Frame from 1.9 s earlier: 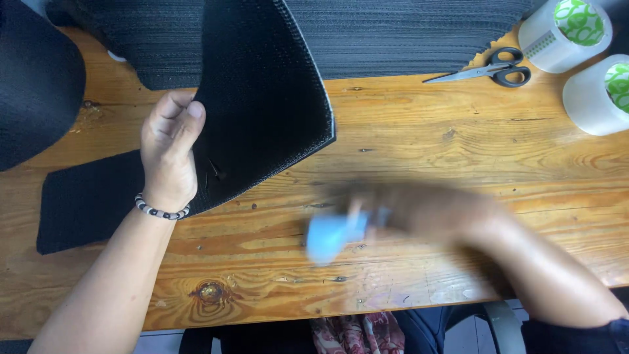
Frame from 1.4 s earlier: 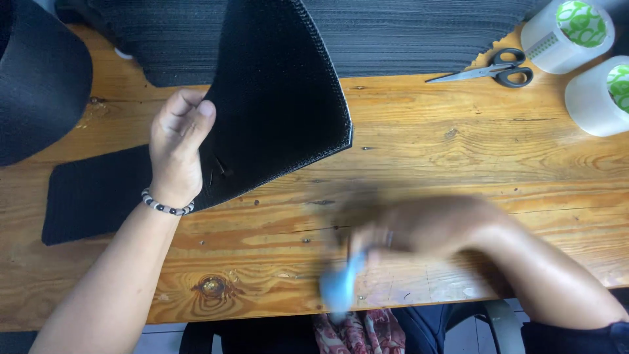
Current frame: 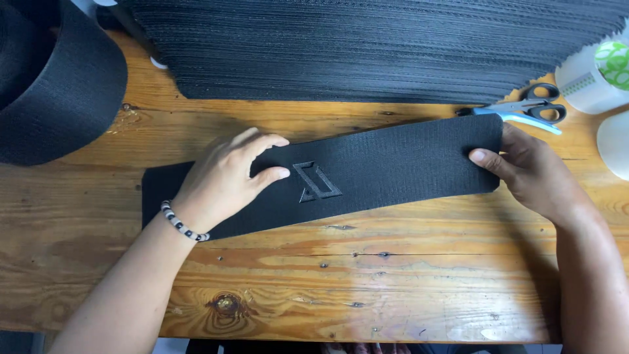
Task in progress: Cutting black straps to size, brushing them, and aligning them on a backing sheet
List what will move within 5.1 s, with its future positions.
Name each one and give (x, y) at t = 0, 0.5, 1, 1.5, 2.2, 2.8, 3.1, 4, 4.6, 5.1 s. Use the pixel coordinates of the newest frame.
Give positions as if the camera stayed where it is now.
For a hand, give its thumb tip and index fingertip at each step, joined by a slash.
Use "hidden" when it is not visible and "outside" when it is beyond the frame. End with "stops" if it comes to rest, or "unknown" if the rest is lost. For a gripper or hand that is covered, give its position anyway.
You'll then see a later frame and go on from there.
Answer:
black woven strap: (324, 179) (332, 167) (302, 185) (291, 185) (270, 184) (270, 179) (260, 179) (285, 93) (271, 105) (309, 185)
printed backing sheet with logo cutout: (316, 182) (329, 200) hidden hidden hidden hidden (238, 175) stops
light blue brush: (511, 116) (511, 116) (511, 116) (477, 116) (447, 128) (459, 119) (446, 121) (460, 116) stops
left hand: (286, 172)/(285, 146) (261, 175)/(270, 179) (318, 223)/(331, 168) (300, 226)/(312, 164) (352, 244)/(363, 177) (360, 232)/(369, 162) (348, 201)/(344, 133) (124, 130)/(99, 148) (221, 38)/(197, 11) (253, 88)/(225, 47)
right hand: (476, 153)/(470, 145) (527, 169)/(511, 166) (474, 203)/(446, 199) (495, 126)/(495, 119) (460, 145)/(456, 151) (470, 127)/(477, 106) (440, 151)/(447, 124) (438, 151)/(457, 112) (457, 230)/(409, 174) outside/(376, 341)

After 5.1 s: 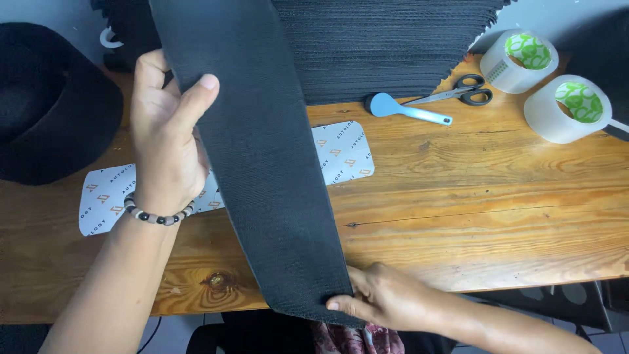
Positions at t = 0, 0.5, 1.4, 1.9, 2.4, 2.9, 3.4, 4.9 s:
black woven strap: (263, 152) (319, 190) (316, 234) (298, 215) stops
black-handled scissors: (454, 93) (454, 93) (454, 93) (448, 93) (457, 101) (462, 115) (497, 110) (356, 175)
left hand: (210, 79)/(191, 57) (277, 203)/(241, 128) (310, 171)/(311, 155) (296, 173)/(303, 169) (292, 175)/(294, 185) (286, 171)/(292, 164) (287, 171)/(292, 166) (286, 171)/(292, 161)
right hand: (333, 304)/(345, 294) (349, 324)/(342, 315) (352, 181)/(362, 184) (467, 91)/(453, 76) (488, 113)/(469, 87) (484, 122)/(483, 109) (517, 127)/(517, 110) (359, 212)/(377, 187)

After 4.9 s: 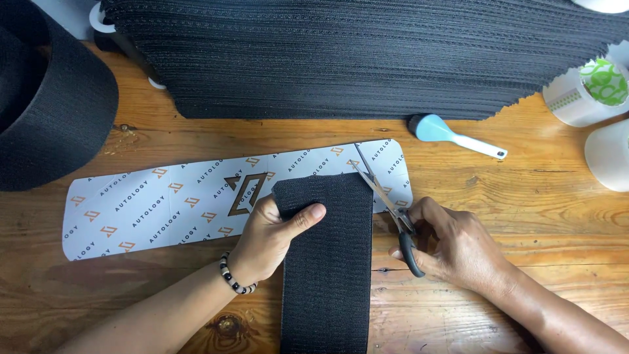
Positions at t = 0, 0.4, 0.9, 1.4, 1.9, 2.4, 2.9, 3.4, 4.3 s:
black-handled scissors: (390, 206) (391, 205) (389, 204) (389, 203) (389, 204) (388, 203) (388, 205) (427, 200) (391, 203)
right hand: (394, 256)/(417, 229) (395, 255)/(419, 229) (393, 255)/(418, 228) (394, 254)/(418, 227) (393, 254)/(419, 226) (392, 252)/(414, 224) (392, 251)/(414, 226) (406, 230)/(426, 216) (392, 253)/(412, 226)

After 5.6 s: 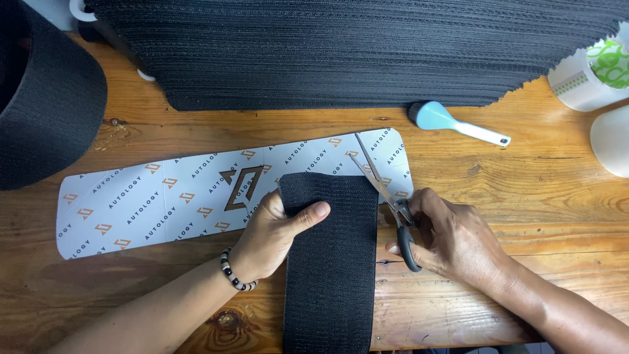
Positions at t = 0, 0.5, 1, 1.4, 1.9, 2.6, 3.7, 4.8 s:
black-handled scissors: (388, 198) (388, 198) (387, 198) (389, 198) (390, 198) (387, 200) (389, 198) (419, 180)
right hand: (391, 247)/(415, 216) (390, 246)/(417, 213) (392, 246)/(417, 212) (393, 246)/(418, 214) (393, 245)/(418, 212) (391, 246)/(416, 210) (392, 245)/(418, 213) (404, 221)/(417, 201)

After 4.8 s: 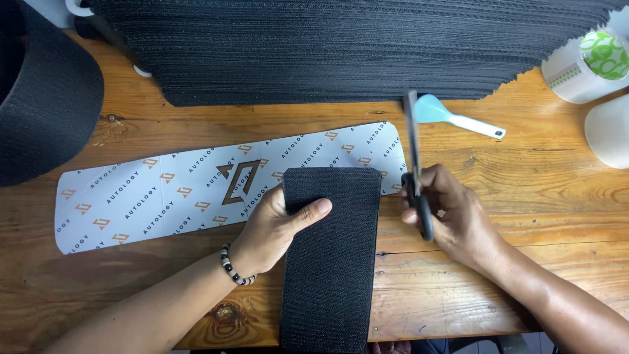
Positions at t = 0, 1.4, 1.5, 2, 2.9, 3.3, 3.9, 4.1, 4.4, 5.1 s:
black woven strap: (329, 260) (324, 257) (324, 257) (326, 257) (328, 258) (337, 267) (403, 338) (396, 333) (371, 321) (380, 330)
black-handled scissors: (415, 172) (387, 188) (387, 188) (387, 189) (396, 187) (422, 184) (391, 191) (398, 188) (418, 187) (400, 203)
left hand: (327, 200)/(333, 193) (317, 198)/(322, 188) (317, 198)/(322, 187) (318, 199)/(322, 189) (323, 199)/(328, 190) (343, 209)/(347, 193) (377, 245)/(370, 224) (380, 233)/(376, 217) (373, 224)/(356, 182) (382, 222)/(370, 197)
right hand: (399, 213)/(412, 194) (390, 238)/(412, 207) (390, 239)/(413, 208) (389, 238)/(413, 208) (394, 224)/(410, 208) (387, 228)/(395, 200) (373, 243)/(379, 209) (375, 239)/(381, 205) (396, 230)/(407, 204) (395, 253)/(409, 222)

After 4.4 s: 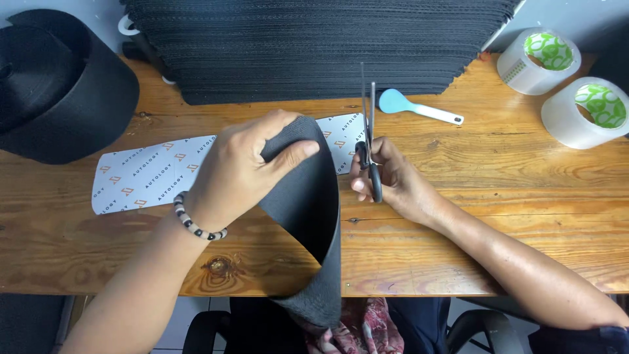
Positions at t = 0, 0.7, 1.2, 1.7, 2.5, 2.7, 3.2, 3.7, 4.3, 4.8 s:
black woven strap: (314, 226) (323, 237) (306, 228) (306, 230) (308, 232) (308, 232) (309, 234) (308, 233) (313, 232) (332, 236)
black-handled scissors: (370, 148) (355, 160) (346, 176) (343, 177) (344, 177) (342, 177) (342, 178) (343, 177) (378, 137) (455, 119)
left hand: (311, 147)/(300, 120) (320, 149)/(316, 137) (300, 156)/(299, 142) (301, 162)/(306, 150) (304, 163)/(309, 154) (305, 163)/(311, 157) (304, 163)/(311, 157) (305, 162)/(313, 157) (304, 158)/(305, 158) (285, 139)/(291, 139)
right hand: (353, 183)/(363, 164) (351, 198)/(365, 178) (350, 218)/(368, 183) (351, 219)/(369, 183) (352, 218)/(372, 180) (350, 218)/(372, 181) (349, 218)/(372, 183) (349, 216)/(374, 187) (377, 175)/(395, 156) (465, 141)/(479, 119)

